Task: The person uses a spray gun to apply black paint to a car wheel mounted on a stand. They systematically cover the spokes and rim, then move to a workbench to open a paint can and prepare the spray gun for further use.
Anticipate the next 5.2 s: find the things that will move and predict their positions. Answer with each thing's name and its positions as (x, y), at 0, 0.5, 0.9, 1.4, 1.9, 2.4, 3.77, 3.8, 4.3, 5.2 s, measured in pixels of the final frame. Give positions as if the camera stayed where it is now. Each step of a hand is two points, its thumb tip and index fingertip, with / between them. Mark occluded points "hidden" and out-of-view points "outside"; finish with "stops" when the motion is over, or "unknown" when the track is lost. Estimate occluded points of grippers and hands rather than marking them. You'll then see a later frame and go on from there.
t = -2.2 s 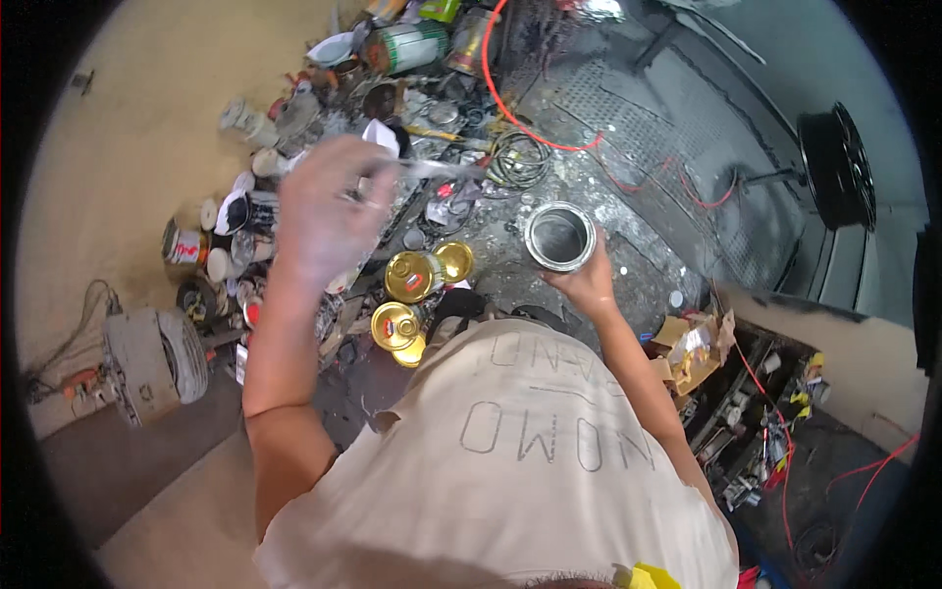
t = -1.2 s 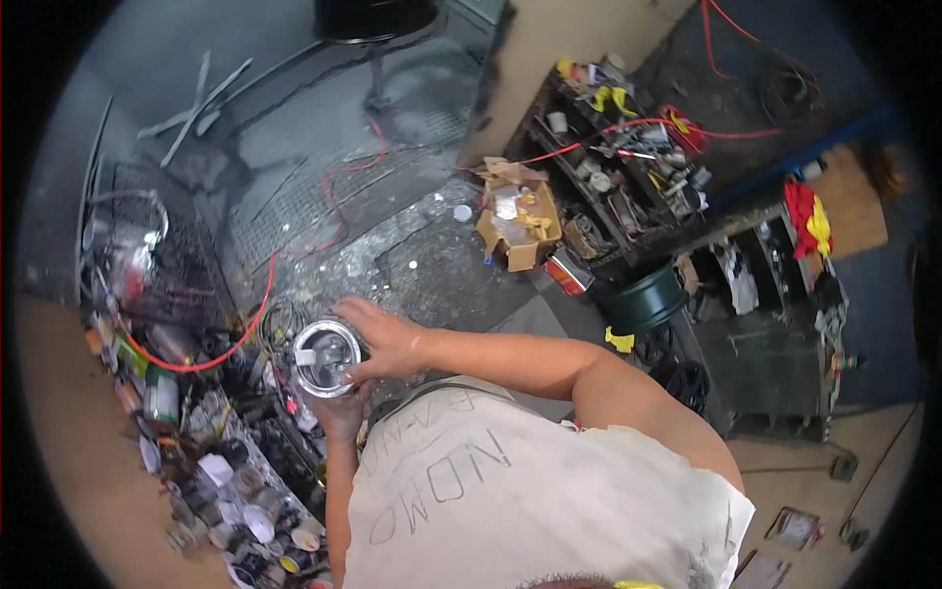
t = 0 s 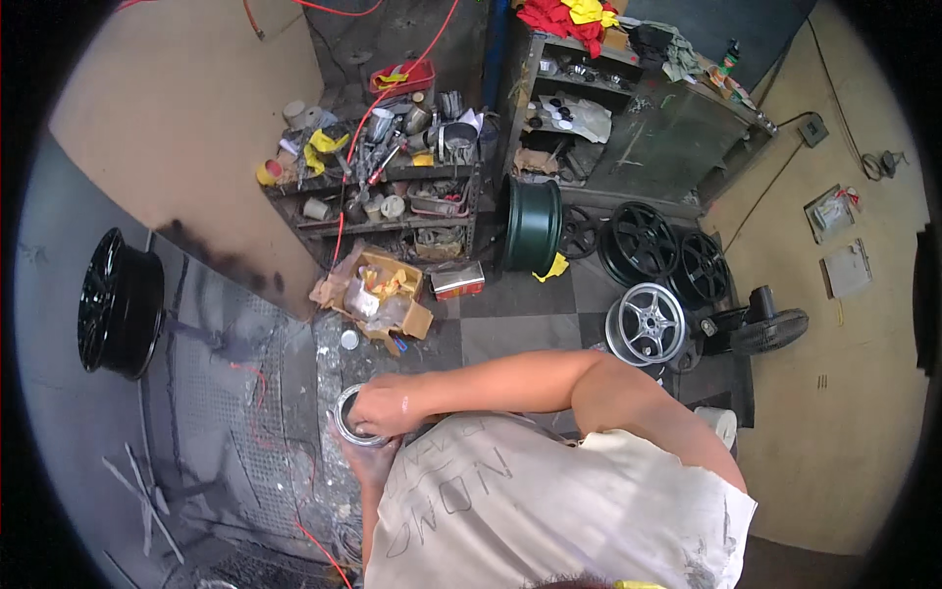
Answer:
open metal paint can: (362, 417) (335, 351) (343, 322) (368, 282) (397, 260) (410, 234) (393, 259) (392, 263) (386, 289) (334, 373)
flat metal stirring stick: hidden (324, 335) (331, 299) (356, 268) (383, 239) (409, 212) (394, 245) (393, 247) (389, 273) (328, 356)
white paper paint strainer: (471, 121) (471, 121) (471, 121) (471, 121) (471, 121) (471, 121) (471, 121) (471, 121) (475, 130) (397, 145)
left hand: (401, 436)/(332, 409) (363, 378)/(301, 340) (368, 349)/(310, 309) (404, 292)/(346, 274) (429, 265)/(365, 255) (441, 240)/(379, 232) (428, 265)/(362, 260) (427, 269)/(361, 265) (425, 281)/(362, 301) (367, 363)/(313, 399)
right hand: (368, 423)/(367, 419) (330, 330)/(331, 328) (328, 292)/(332, 292) (372, 243)/(377, 243) (400, 206)/(399, 210) (410, 201)/(410, 203) (481, 188)/(484, 198) (479, 173)/(482, 182) (480, 129)/(483, 133) (422, 148)/(422, 143)

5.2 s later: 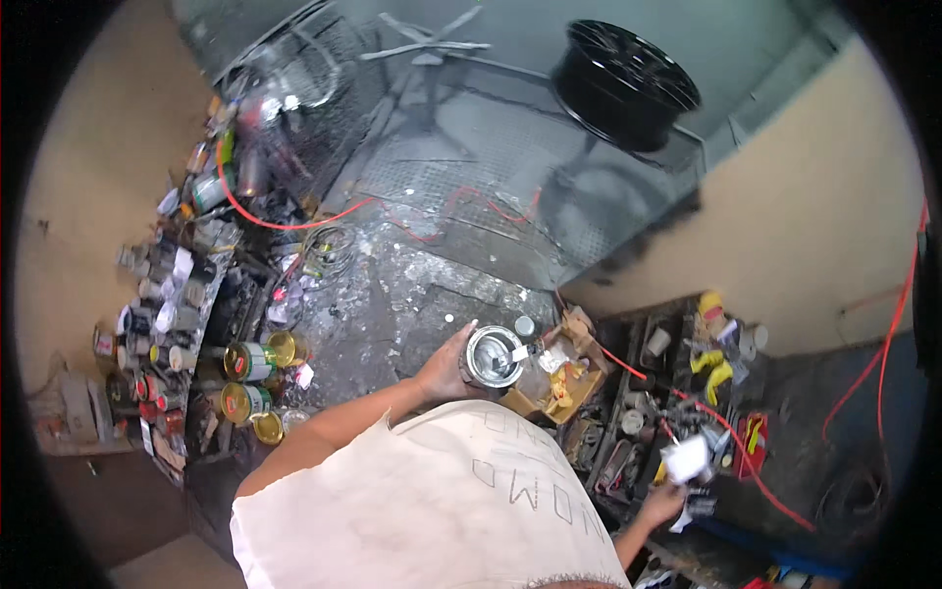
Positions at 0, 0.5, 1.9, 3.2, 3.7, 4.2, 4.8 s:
open metal paint can: (493, 356) (350, 298) (243, 199) (252, 130) (299, 40) (294, 14) (277, 16)
flat metal stirring stick: (512, 356) (360, 285) (246, 189) (258, 119) (304, 30) (298, 1) (275, 4)
white paper paint strainer: (686, 459) (473, 230) (256, 46) (257, 51) (257, 51) (261, 39) (261, 41)
left hand: (490, 395)/(476, 321) (367, 333)/(314, 291) (267, 199)/(223, 209) (262, 154)/(233, 134) (260, 84)/(255, 74) (252, 54)/(251, 55) (258, 58)/(258, 57)
right hand: (672, 482)/(677, 482) (489, 251)/(494, 250) (276, 50)/(273, 40) (250, 155)/(265, 98) (294, 62)/(320, 9) (300, 27)/outside (291, 22)/(267, 1)

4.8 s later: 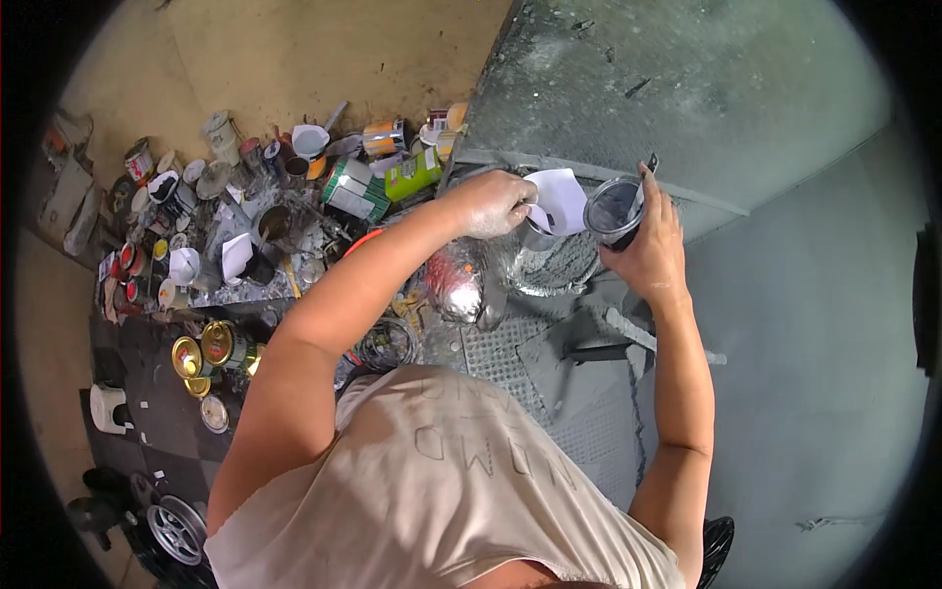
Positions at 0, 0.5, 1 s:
open metal paint can: (617, 212) (610, 210) (633, 225)
flat metal stirring stick: (642, 188) (631, 182) (660, 169)
left hand: (524, 211)/(526, 203) (515, 221)/(526, 197) (336, 375)/(346, 361)
right hand: (612, 248)/(645, 166) (609, 246)/(630, 159) (623, 221)/(670, 144)

